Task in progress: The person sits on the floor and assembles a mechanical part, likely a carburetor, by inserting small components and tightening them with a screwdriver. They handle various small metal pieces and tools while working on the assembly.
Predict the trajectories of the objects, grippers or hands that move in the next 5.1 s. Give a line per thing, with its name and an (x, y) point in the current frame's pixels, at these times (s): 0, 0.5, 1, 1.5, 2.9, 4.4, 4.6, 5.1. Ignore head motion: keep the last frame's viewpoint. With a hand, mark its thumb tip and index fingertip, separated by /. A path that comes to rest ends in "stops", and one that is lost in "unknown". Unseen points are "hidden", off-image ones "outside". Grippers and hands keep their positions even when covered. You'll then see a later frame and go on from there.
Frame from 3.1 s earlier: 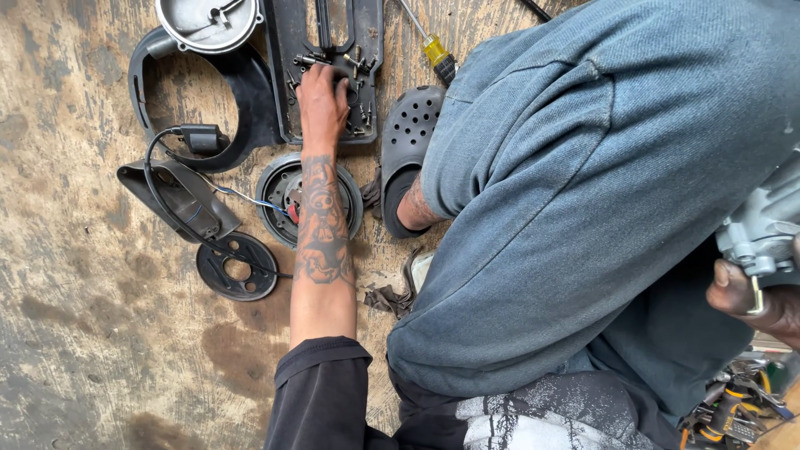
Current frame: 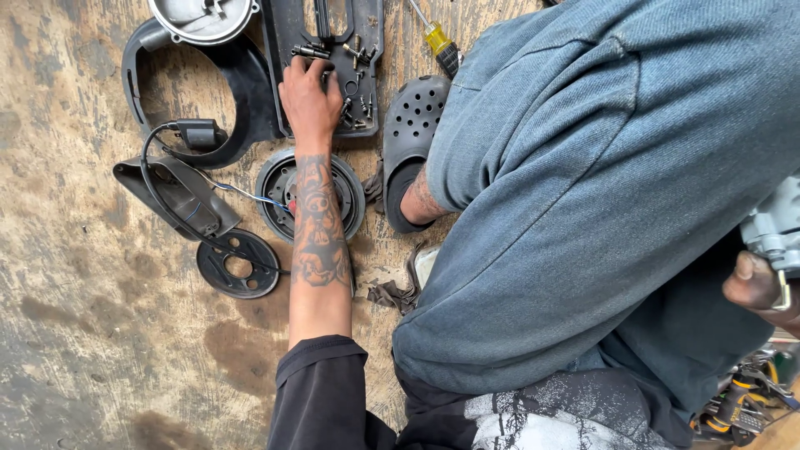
grey metal carburetor: hidden hidden (753, 215) (778, 184) (763, 177) outside outside outside
left hand: (332, 76)/(329, 68) (351, 77)/(347, 70) (336, 77)/(333, 71) (392, 165)/(390, 143) (649, 253)/(719, 200) (715, 320)/(728, 202) (723, 322)/(729, 198) (706, 314)/(722, 203)

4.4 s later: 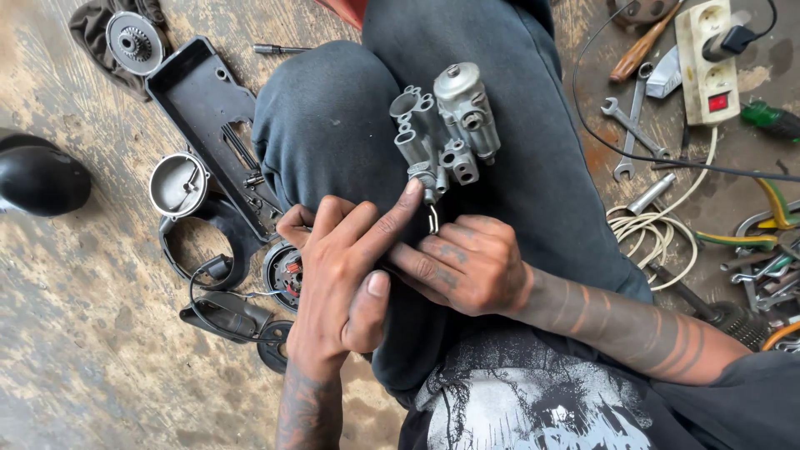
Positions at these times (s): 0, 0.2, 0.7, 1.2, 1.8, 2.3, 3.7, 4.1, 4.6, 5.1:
grey metal carburetor: (444, 129) (441, 127) (440, 130) (442, 148) (449, 158) (452, 153) (456, 148) (442, 153) (438, 170) (437, 175)
small silver screw: hidden hidden hidden hidden hidden hidden hidden (432, 306) (513, 267) (519, 228)
left hand: (399, 277)/(414, 181) (399, 278)/(410, 179) (399, 275)/(411, 184) (404, 290)/(412, 192) (405, 294)/(414, 198) (408, 298)/(416, 198) (406, 297)/(419, 196) (423, 264)/(417, 212) (416, 242)/(414, 211) (414, 249)/(416, 226)
right hand: (403, 265)/(391, 246) (394, 263)/(391, 243) (383, 265)/(393, 243) (375, 275)/(392, 255) (382, 272)/(391, 259) (386, 266)/(387, 256) (384, 261)/(391, 251) (432, 308)/(438, 300) (509, 273)/(518, 263) (514, 242)/(537, 236)

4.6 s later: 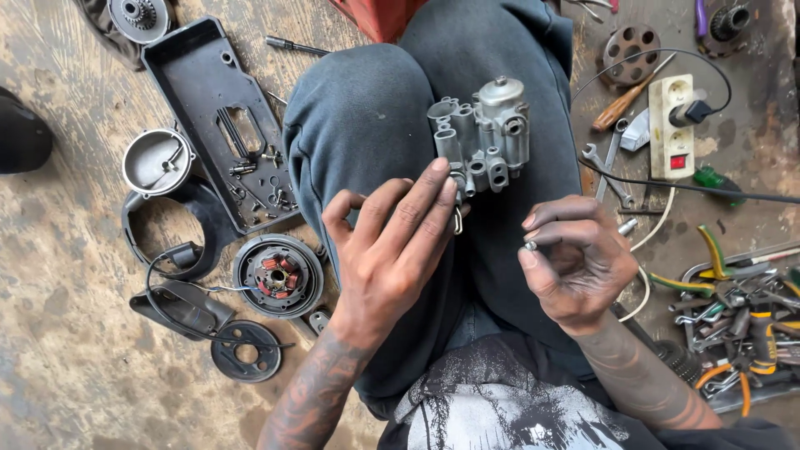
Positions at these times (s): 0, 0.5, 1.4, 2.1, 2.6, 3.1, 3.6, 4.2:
grey metal carburetor: (480, 138) (481, 140) (481, 148) (479, 146) (480, 144) (483, 146) (487, 157) (459, 156)
small silver screw: (531, 245) (543, 206) (541, 178) (470, 198) (470, 197) (472, 196) hidden hidden
left hand: (445, 208)/(452, 174) (446, 211)/(453, 188) (452, 222)/(455, 192) (447, 218)/(450, 192) (448, 217)/(452, 191) (453, 226)/(459, 196) (447, 234)/(458, 218) (403, 238)/(406, 221)
right hand: (526, 251)/(537, 240) (536, 220)/(561, 213) (528, 195)/(557, 181) (474, 197)/(472, 203) (479, 195)/(467, 196) (480, 206)/(460, 207) (493, 222)/(474, 216) (509, 232)/(506, 227)

